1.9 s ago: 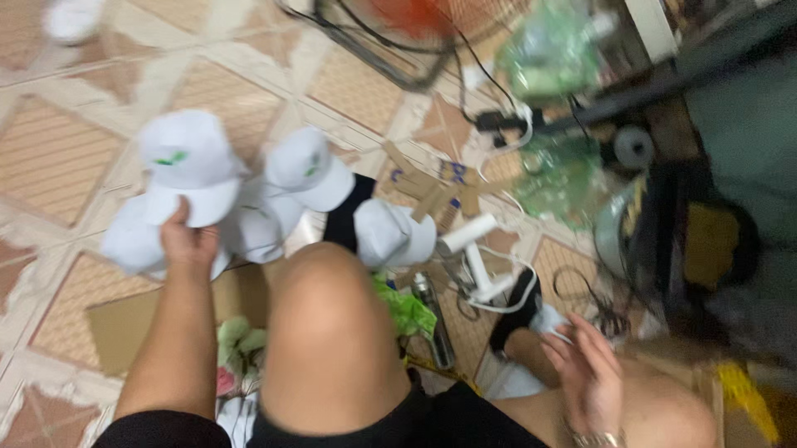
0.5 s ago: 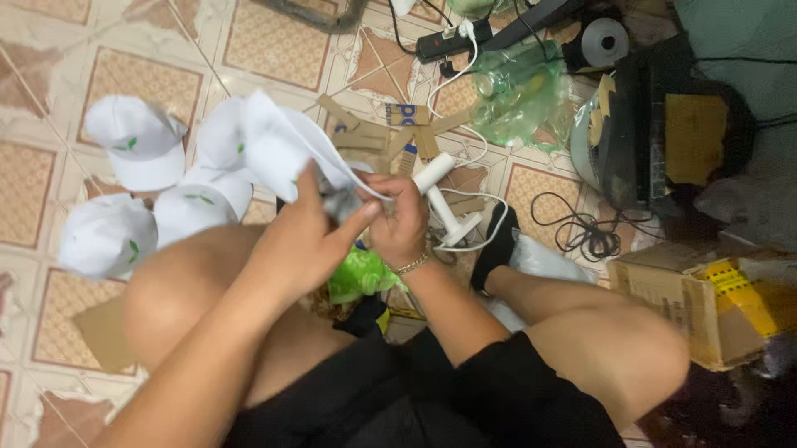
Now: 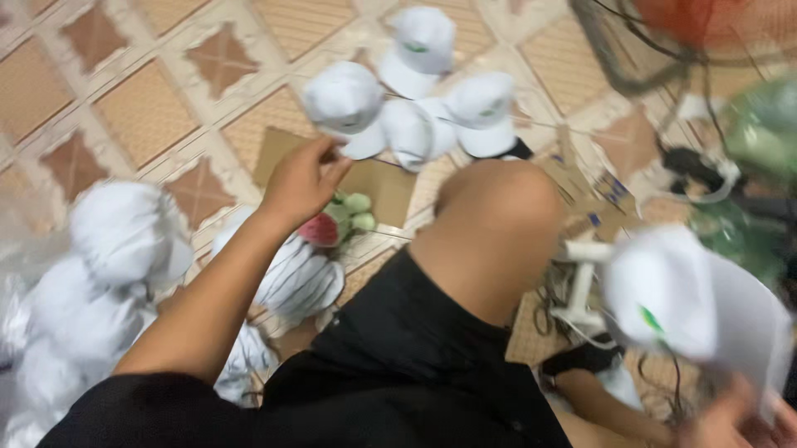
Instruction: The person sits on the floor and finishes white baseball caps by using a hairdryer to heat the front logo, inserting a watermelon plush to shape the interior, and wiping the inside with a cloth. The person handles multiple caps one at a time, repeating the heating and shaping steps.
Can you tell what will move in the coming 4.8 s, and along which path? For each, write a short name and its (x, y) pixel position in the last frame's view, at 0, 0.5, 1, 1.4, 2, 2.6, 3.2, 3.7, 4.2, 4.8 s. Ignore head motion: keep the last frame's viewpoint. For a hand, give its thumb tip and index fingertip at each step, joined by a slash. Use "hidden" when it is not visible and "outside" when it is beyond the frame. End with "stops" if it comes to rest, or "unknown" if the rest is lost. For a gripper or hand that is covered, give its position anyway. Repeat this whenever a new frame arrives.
white cap with green sprout logo: (691, 311) (583, 322) (489, 332) (469, 335) (491, 323) (545, 300) (647, 261) (550, 310) (567, 312) (622, 205)
watermelon plush toy: (334, 220) (318, 211) (402, 122) (618, 431) outside (505, 414) (593, 344) (581, 337) (608, 329) (701, 185)
left hand: (350, 169)/(344, 149) (316, 227)/(306, 187) (389, 167)/(377, 116) (513, 411)/(557, 342) (536, 373)/(537, 341) (644, 382)/(651, 342) (507, 344)/(528, 296) (507, 337)/(523, 317) (520, 344)/(524, 311) (596, 220)/(598, 173)

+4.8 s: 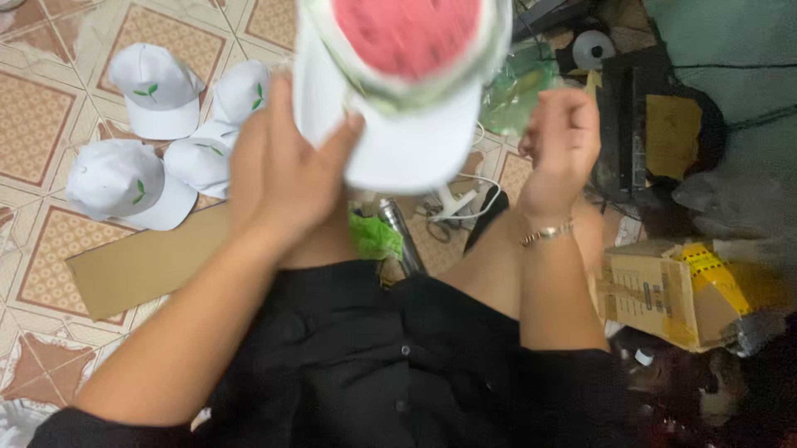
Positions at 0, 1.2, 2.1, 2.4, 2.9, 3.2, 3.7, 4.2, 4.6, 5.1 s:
white cap with green sprout logo: (398, 93) (347, 46) (445, 207) (410, 238) (378, 284) (371, 282) (381, 270) (369, 294) (389, 284) (383, 293)
watermelon plush toy: (405, 37) (351, 17) (472, 219) (451, 230) hidden hidden hidden hidden (445, 220) hidden
bunch of green and brown cloths: (371, 239) (361, 213) (450, 316) (437, 321) (430, 280) (423, 282) (436, 257) (422, 281) (428, 258) (430, 267)
left hand: (353, 128)/(321, 86) (316, 55)/(295, 39) (381, 290)/(388, 258) (371, 301)/(374, 278) (352, 298)/(343, 284) (351, 288)/(342, 282) (353, 313)/(370, 247) (353, 321)/(358, 291) (363, 339)/(362, 352) (364, 342)/(359, 364)
right hand: (522, 120)/(530, 119) (380, 203)/(373, 201) (413, 303)/(422, 258) (406, 339)/(415, 290) (384, 267)/(386, 261) (385, 263)/(382, 249) (387, 293)/(379, 279) (410, 354)/(409, 319) (397, 315)/(384, 311) (421, 329)/(422, 315)

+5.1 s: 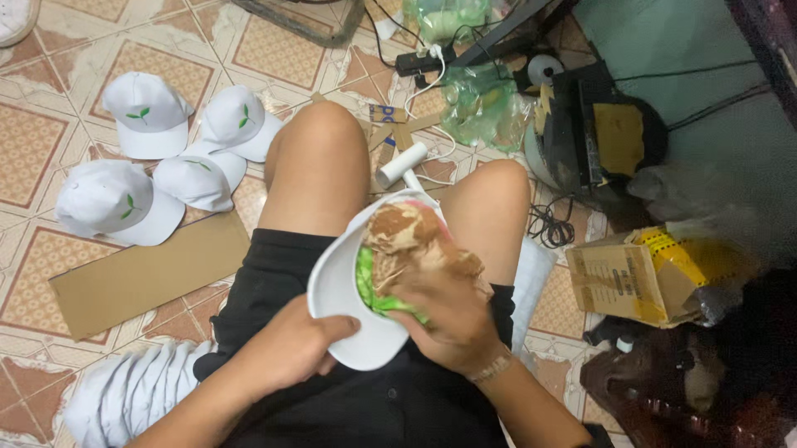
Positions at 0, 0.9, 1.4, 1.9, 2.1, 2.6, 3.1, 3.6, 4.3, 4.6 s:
white cap with green sprout logo: (367, 280) (362, 282) (367, 274) (372, 283) (370, 276) (372, 279) (380, 279) (422, 237) (407, 260) (396, 255)
watermelon plush toy: hidden hidden hidden hidden (410, 209) (415, 227) (419, 237) hidden hidden hidden
bunch of green and brown cloths: (408, 259) (405, 250) (410, 246) (412, 253) (404, 250) (388, 272) (378, 243) hidden hidden hidden
left hand: (353, 324)/(349, 349) (351, 334)/(346, 348) (364, 335)/(365, 348) (353, 330)/(355, 320) (356, 291)/(353, 242) (367, 289)/(366, 231) (359, 279)/(353, 297) (445, 325)/(442, 270) (433, 359)/(404, 257) (425, 349)/(396, 253)
right hand: (405, 311)/(404, 298) (372, 306)/(360, 299) (405, 313)/(397, 312) (437, 262)/(465, 224) (427, 268)/(439, 252) (399, 276)/(405, 238) (377, 290)/(371, 270) (421, 288)/(425, 280) (425, 269)/(422, 244) (369, 286)/(360, 257)

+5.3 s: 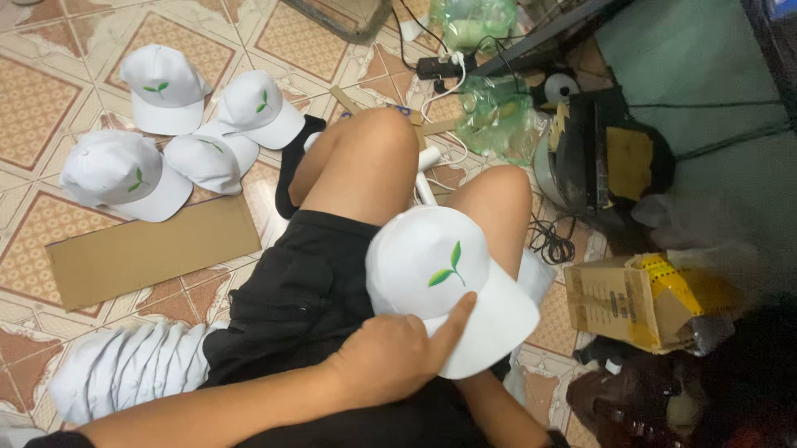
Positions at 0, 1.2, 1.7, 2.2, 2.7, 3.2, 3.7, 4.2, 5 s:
white cap with green sprout logo: (446, 284) (415, 44) (387, 27) outside outside outside (433, 30) (433, 37) (423, 38)
white handheld dryer / steamer: (427, 164) hidden (413, 178) (434, 145) (618, 91) (620, 113) (558, 119) (581, 108) (525, 118)
left hand: (426, 341)/(462, 292) (402, 105)/(412, 78) (369, 61)/(374, 45) (357, 15)/outside outside outside (362, 12)/outside (357, 17)/(391, 4) (394, 77)/(414, 52)
right hand: (440, 304)/(428, 284) (475, 142)/(434, 146) (403, 202)/(418, 192) (419, 159)/(440, 149) (564, 105)/(549, 114) (551, 135)/(546, 130) (523, 140)/(515, 142) (523, 145)/(516, 163) (505, 131)/(502, 133)

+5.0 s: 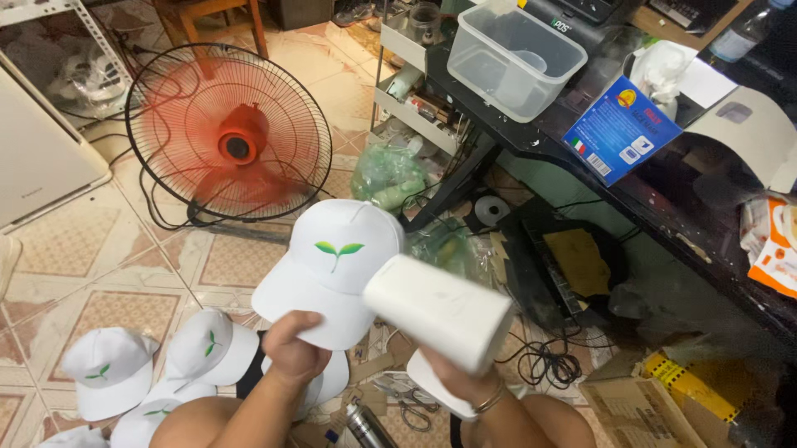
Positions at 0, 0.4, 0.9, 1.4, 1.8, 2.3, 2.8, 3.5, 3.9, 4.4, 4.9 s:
white cap with green sprout logo: (330, 268) (329, 267) (331, 270) (326, 271) (328, 270) (322, 265) (331, 280) (341, 288) (347, 286) (357, 289) (357, 296)
watermelon plush toy: hidden hidden hidden hidden hidden hidden hidden hidden hidden (337, 255) (326, 274)
white handheld dryer / steamer: (438, 317) (417, 312) (441, 288) (422, 311) (428, 303) (432, 300) (443, 310) (473, 288) (483, 279) (453, 310) (433, 312)
left hand: (311, 317)/(327, 277) (347, 334)/(352, 327) (353, 341)/(359, 340) (340, 337)/(350, 325) (338, 333)/(346, 327) (322, 327)/(326, 318) (314, 340)/(332, 309) (302, 351)/(336, 316) (297, 352)/(335, 313) (326, 361)/(350, 305) (344, 365)/(362, 297)
right hand: (430, 321)/(431, 318) (404, 324)/(406, 312) (408, 323)/(410, 342) (410, 322)/(409, 330) (410, 323)/(410, 332) (406, 327)/(408, 337) (428, 320)/(431, 314) (450, 319)/(457, 337) (458, 322)/(465, 337) (443, 314)/(448, 312) (430, 344)/(423, 316)

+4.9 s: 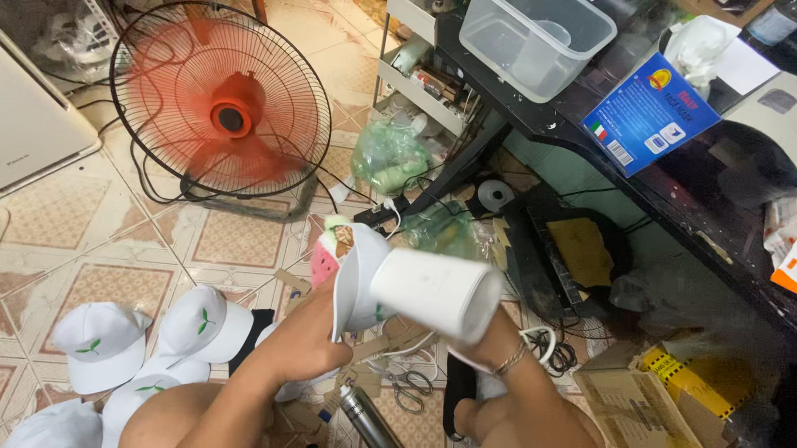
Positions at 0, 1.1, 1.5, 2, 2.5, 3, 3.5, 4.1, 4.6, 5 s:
white cap with green sprout logo: (359, 279) (348, 326) (349, 336) (323, 341) (326, 311) (360, 287) (356, 301) (373, 297) (363, 290) (354, 274)
watermelon plush toy: (327, 255) (421, 267) hidden hidden hidden hidden (329, 272) (336, 267) (336, 262) (324, 244)
bunch of green and brown cloths: (342, 236) hidden hidden hidden hidden hidden hidden (356, 252) (349, 246) (334, 232)
white handheld dryer / steamer: (436, 296) (492, 275) (486, 285) (481, 282) (493, 273) (462, 261) (416, 291) (438, 277) (431, 287) (443, 289)
left hand: (345, 349)/(364, 279) (270, 376)/(309, 314) (269, 404)/(291, 328) (225, 367)/(252, 320) (230, 351)/(262, 311) (334, 334)/(352, 282) (352, 340)/(369, 286) (360, 347)/(379, 296) (357, 342)/(370, 278) (353, 335)/(346, 256)
right hand: (431, 328)/(425, 300) (491, 322)/(492, 328) (487, 329)/(488, 329) (489, 324)/(485, 319) (490, 317)/(488, 315) (455, 305)/(454, 294) (435, 323)/(427, 291) (443, 322)/(435, 292) (444, 320)/(438, 278) (447, 320)/(450, 281)

